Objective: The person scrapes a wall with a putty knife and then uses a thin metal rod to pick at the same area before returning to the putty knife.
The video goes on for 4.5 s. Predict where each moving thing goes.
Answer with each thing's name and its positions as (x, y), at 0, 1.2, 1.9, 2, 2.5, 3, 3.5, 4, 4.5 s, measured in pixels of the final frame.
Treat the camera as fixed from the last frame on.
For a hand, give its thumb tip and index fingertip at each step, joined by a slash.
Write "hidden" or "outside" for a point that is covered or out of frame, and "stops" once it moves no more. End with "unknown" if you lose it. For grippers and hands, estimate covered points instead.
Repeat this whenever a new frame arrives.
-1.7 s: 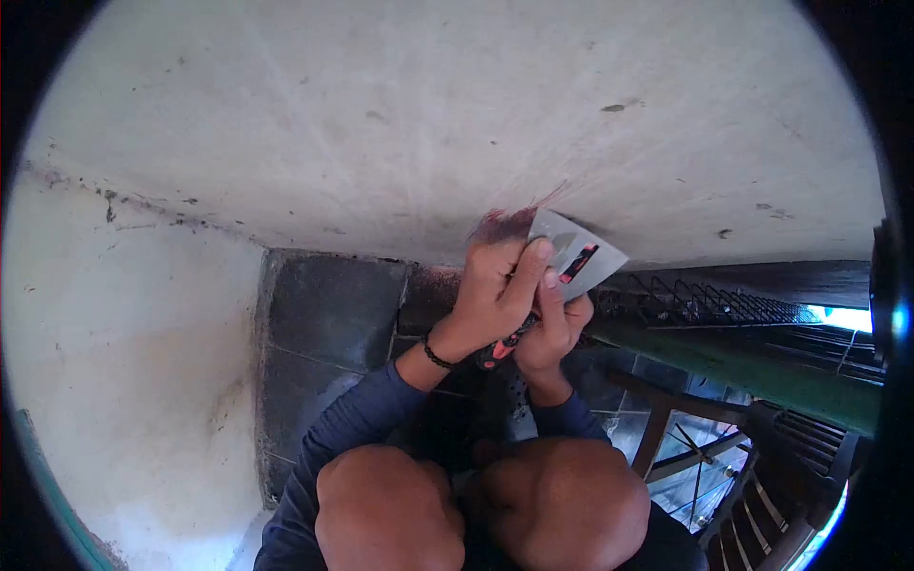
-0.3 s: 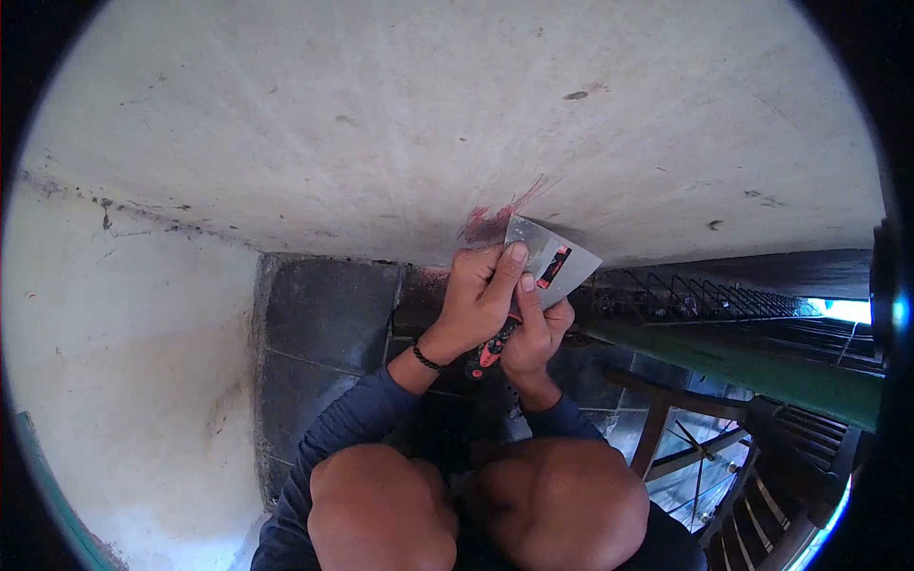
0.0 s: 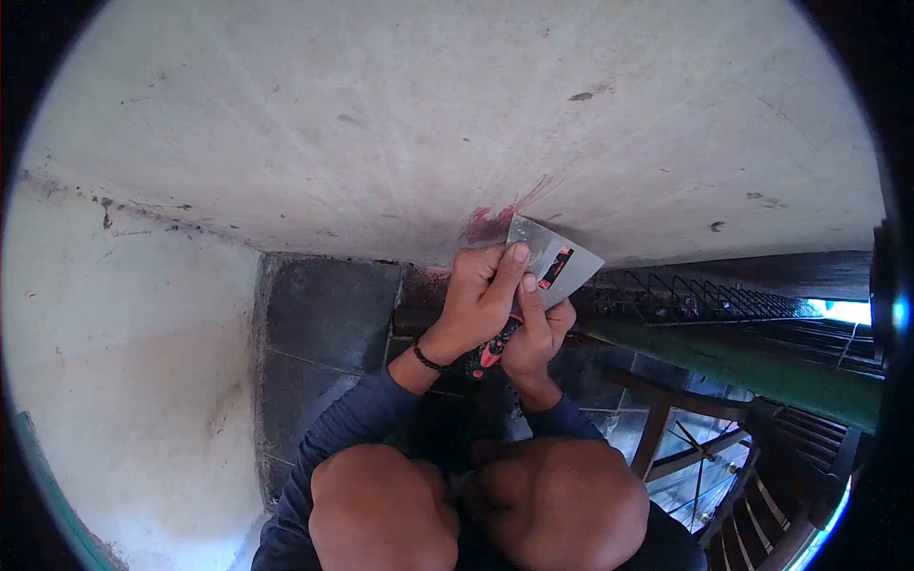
metal putty knife with black and orange handle: (546, 274) (500, 314) (507, 313) (509, 314) (522, 303) (519, 267) (521, 269) (531, 268) (525, 271)
left hand: (524, 249)/(523, 277) (476, 283)/(478, 278) (454, 303)/(451, 302) (450, 300)/(450, 299) (447, 292)/(441, 300) (504, 253)/(512, 269) (505, 250)/(503, 282) stops
right hand: (533, 279)/(521, 271) (497, 321)/(491, 330) (547, 355)/(545, 323) (542, 360)/(547, 333) (526, 324)/(538, 310) (508, 278)/(508, 272) (502, 279)/(505, 271) (508, 277)/(511, 267) (505, 281)/(506, 273)

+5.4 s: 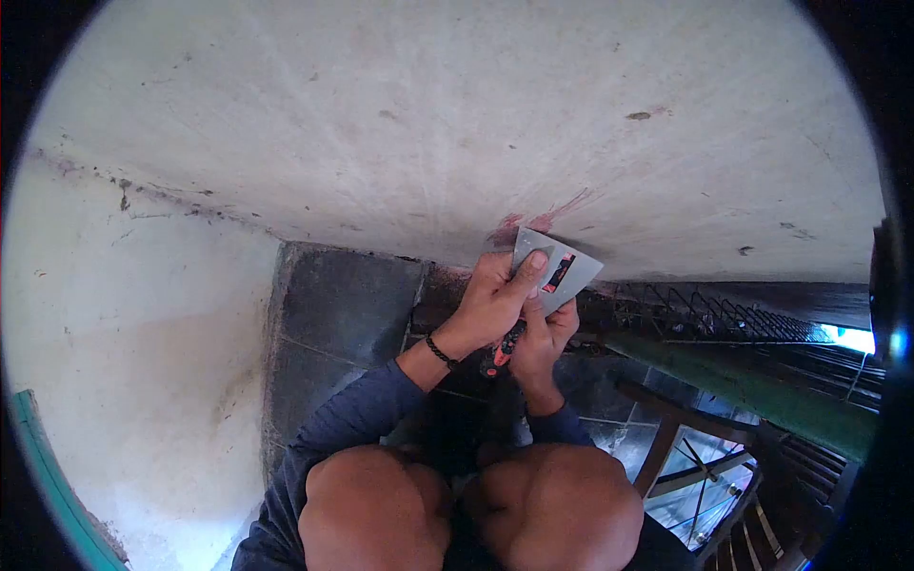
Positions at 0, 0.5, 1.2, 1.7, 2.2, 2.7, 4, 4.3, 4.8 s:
metal putty knife with black and orange handle: (550, 281) (550, 281) (561, 278) (556, 279) (556, 278) (567, 278) stops
left hand: (540, 258)/(541, 285) (546, 252)/(543, 283) (553, 251)/(547, 278) (547, 259)/(546, 285) (549, 254)/(543, 286) (556, 253)/(546, 288) (563, 249)/(549, 293) stops

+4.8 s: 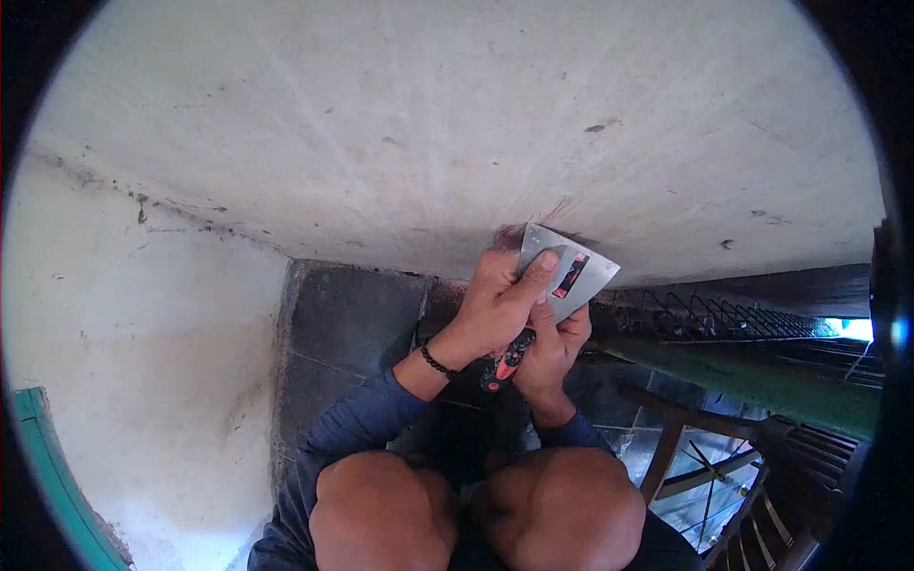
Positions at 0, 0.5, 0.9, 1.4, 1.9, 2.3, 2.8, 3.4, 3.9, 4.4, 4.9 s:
metal putty knife with black and orange handle: (561, 283) (561, 282) (564, 283) (569, 279) (579, 278) (547, 284) (544, 322) (580, 299) (552, 281) (555, 277) (560, 280)
right hand: (545, 291)/(544, 283) (544, 294)/(546, 279) (547, 292)/(550, 277) (549, 288)/(552, 275) (555, 282)/(559, 268) (532, 295)/(535, 287) (554, 348)/(545, 331) (564, 333)/(614, 303) (541, 295)/(543, 286) (545, 295)/(543, 283) (549, 296)/(546, 279)

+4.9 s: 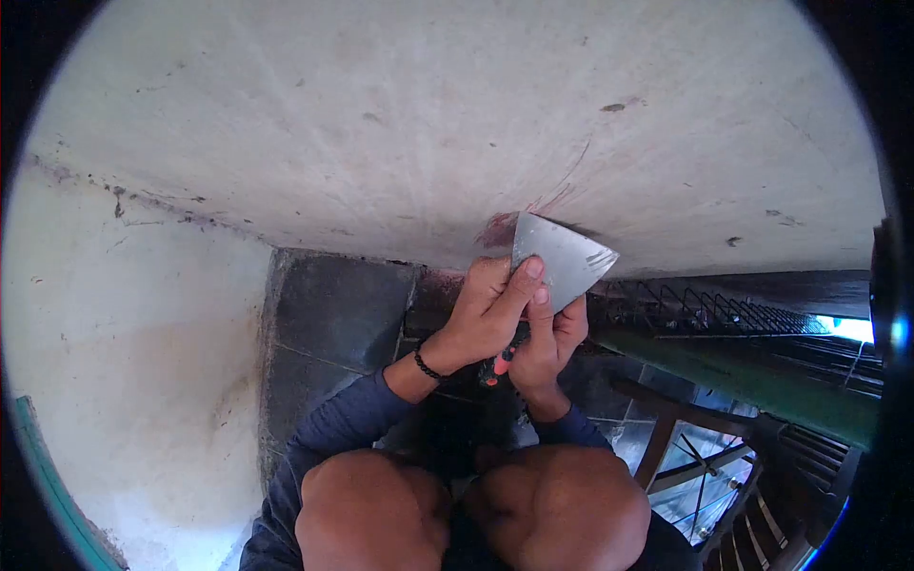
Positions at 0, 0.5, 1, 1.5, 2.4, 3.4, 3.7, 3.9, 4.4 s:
metal putty knife with black and orange handle: (557, 273) (564, 267) (583, 260) (616, 251) (578, 265) (561, 273) (561, 273) (558, 274) (571, 263)
left hand: (539, 263)/(542, 286) (550, 258)/(545, 292) (565, 252)/(552, 284) (594, 248)/(571, 277) (566, 253)/(554, 292) (541, 265)/(543, 294) (543, 265)/(548, 289) (546, 265)/(549, 293) (557, 260)/(552, 282)
right hand: (544, 290)/(541, 272) (555, 284)/(550, 268) (567, 280)/(565, 256) (593, 280)/(591, 244) (567, 288)/(564, 261) (548, 295)/(545, 275) (548, 293)/(543, 277) (546, 294)/(543, 276) (562, 280)/(560, 258)

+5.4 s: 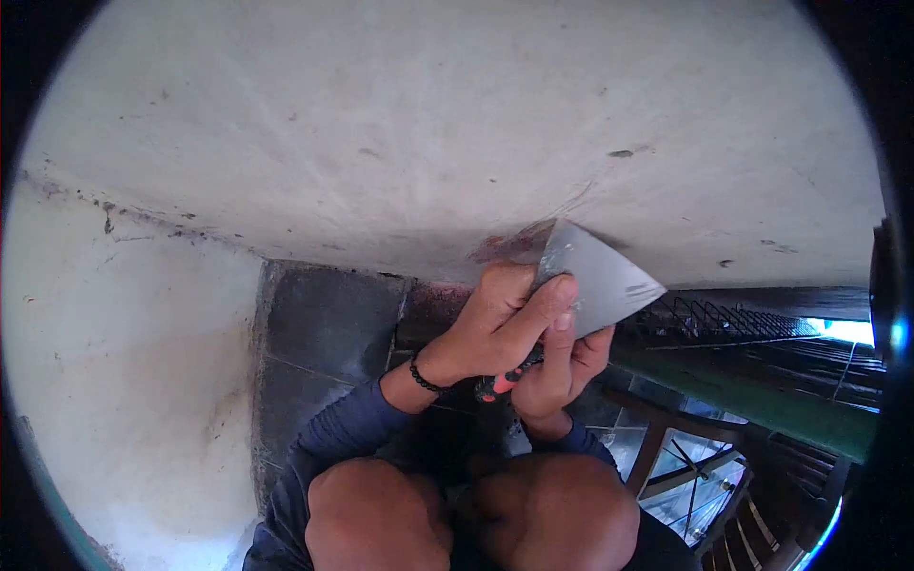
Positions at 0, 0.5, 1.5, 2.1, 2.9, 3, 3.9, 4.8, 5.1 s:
metal putty knife with black and orange handle: (590, 290) (577, 295) (568, 300) (573, 298) (561, 301) (561, 301) (581, 295) (573, 301) (577, 303)
left hand: (568, 286)/(551, 313) (557, 286)/(543, 316) (550, 288)/(549, 320) (554, 286)/(547, 319) (546, 289)/(546, 320) (545, 289)/(545, 317) (562, 285)/(549, 318) stops
right hand: (567, 317)/(572, 284) (557, 322)/(558, 298) (548, 326)/(549, 303) (553, 320)/(557, 294) (548, 321)/(549, 296) (549, 320)/(548, 297) (560, 319)/(564, 294) (549, 321)/(558, 298) (549, 321)/(557, 300)

